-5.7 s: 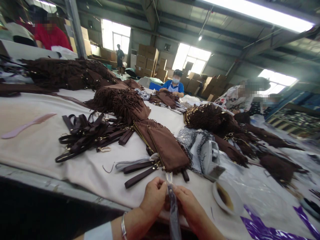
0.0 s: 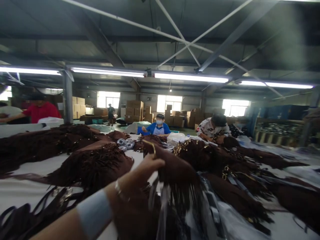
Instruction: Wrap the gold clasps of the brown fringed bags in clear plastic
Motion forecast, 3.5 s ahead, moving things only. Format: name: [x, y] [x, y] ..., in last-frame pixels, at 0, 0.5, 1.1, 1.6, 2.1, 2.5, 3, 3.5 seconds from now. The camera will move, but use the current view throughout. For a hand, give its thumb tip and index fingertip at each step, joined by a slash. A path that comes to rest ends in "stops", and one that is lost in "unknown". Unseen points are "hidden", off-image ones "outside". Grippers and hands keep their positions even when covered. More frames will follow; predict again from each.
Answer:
brown fringed bag with wrist strap: hidden [139, 199] [132, 218] [127, 225] [135, 214] [139, 213] [143, 224] [143, 221]
left hand: [165, 162]/[166, 162] [152, 204]/[154, 205] outside outside outside outside outside outside

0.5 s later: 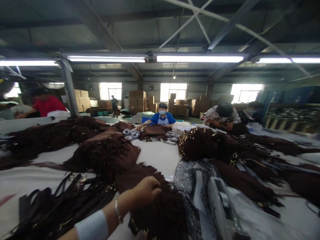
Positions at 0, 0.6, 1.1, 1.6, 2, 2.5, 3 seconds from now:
brown fringed bag with wrist strap: [147, 187] [142, 204] [138, 211] [145, 201] [148, 200] [154, 210] [153, 207]
left hand: [161, 191]/[163, 192] outside outside [144, 226]/[145, 223] [161, 232]/[155, 238] outside [162, 226]/outside

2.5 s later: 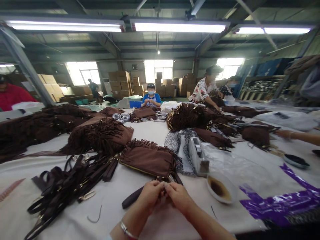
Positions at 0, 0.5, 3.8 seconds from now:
left hand: [168, 182]/[164, 190] [155, 168]/[153, 175] [168, 186]/[167, 188]
right hand: [164, 184]/[164, 194] [163, 182]/[165, 189] [211, 179]/[214, 189]

